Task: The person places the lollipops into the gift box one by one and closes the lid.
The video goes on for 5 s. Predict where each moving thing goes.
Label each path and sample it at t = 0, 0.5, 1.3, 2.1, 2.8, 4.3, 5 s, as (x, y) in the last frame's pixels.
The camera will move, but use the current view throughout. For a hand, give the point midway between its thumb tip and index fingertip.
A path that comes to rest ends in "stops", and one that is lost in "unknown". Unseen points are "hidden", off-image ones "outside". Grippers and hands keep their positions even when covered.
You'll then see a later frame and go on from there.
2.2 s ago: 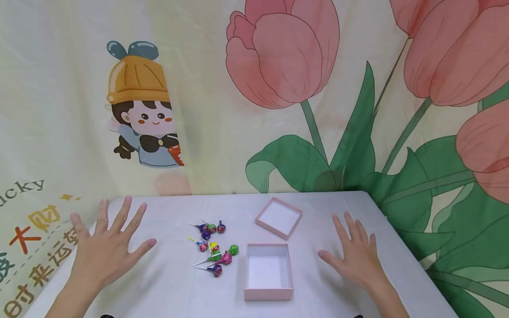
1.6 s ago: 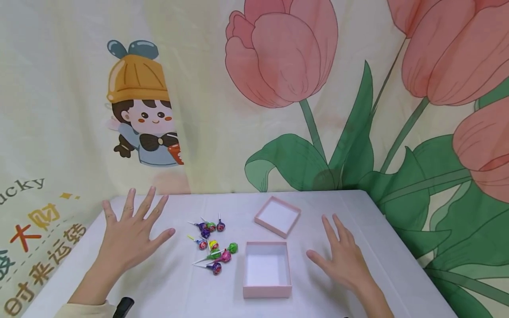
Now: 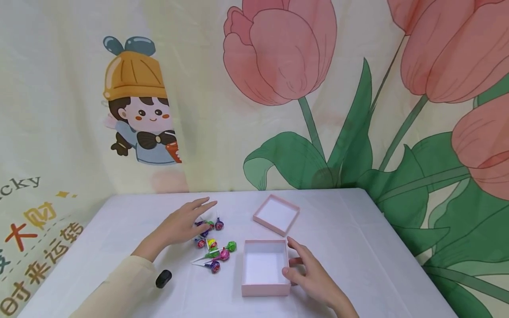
purple lollipop with red label: (219, 224) (219, 224) (219, 224) (221, 222) (228, 217) (270, 236) (277, 246)
left hand: (202, 213) (206, 217) (208, 222) (211, 221) (219, 219) (258, 237) (265, 246)

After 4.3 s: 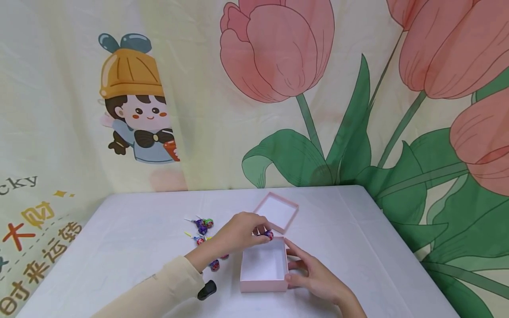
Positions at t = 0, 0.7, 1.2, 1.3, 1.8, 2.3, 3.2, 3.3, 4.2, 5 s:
purple lollipop with red label: (268, 234) (275, 244) (275, 248) stops
left hand: (256, 235) (263, 244) (263, 246) (264, 246) (263, 248) (264, 249) (264, 247) (263, 245) (210, 204) (200, 213)

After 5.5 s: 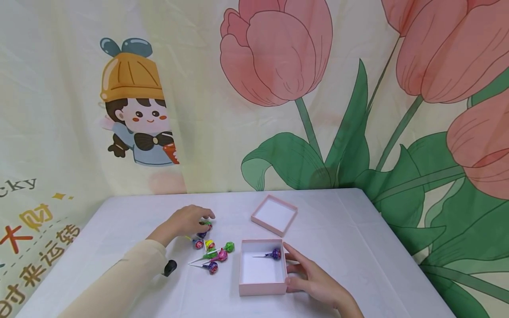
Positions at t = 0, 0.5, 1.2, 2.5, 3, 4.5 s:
green lollipop with red label: (207, 223) (208, 225) (213, 220) (237, 218) (253, 226) (275, 255)
left hand: (201, 223) (199, 226) (204, 221) (226, 220) (243, 228) (262, 254)

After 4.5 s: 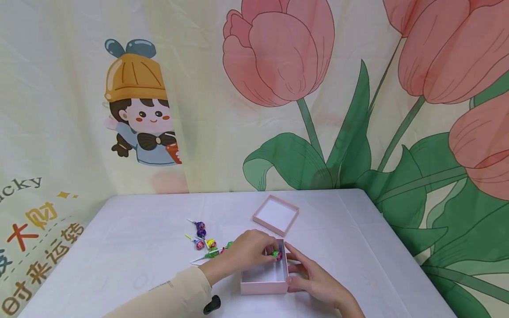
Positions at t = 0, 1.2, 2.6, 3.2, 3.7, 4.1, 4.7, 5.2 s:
left hand: (263, 254) (267, 258) (267, 259) (244, 229) (208, 209) (196, 213) (192, 220) (191, 225)

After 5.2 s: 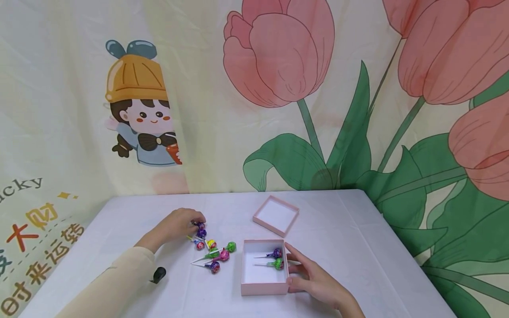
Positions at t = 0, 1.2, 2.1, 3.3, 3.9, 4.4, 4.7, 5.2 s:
purple wrapped lollipop: (200, 224) (203, 217) (234, 220) (269, 251) (276, 263) (278, 266) (279, 268) (279, 272)
left hand: (191, 225) (194, 218) (224, 222) (258, 249) (265, 262) (267, 264) stops

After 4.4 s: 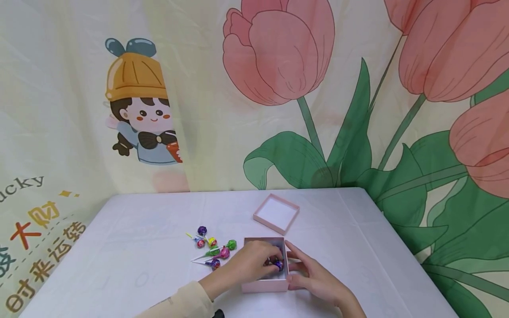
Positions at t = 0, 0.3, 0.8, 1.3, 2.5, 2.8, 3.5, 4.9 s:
left hand: (267, 262) (267, 263) (268, 265) (267, 265) (200, 216) (196, 219) (197, 226) (190, 230)

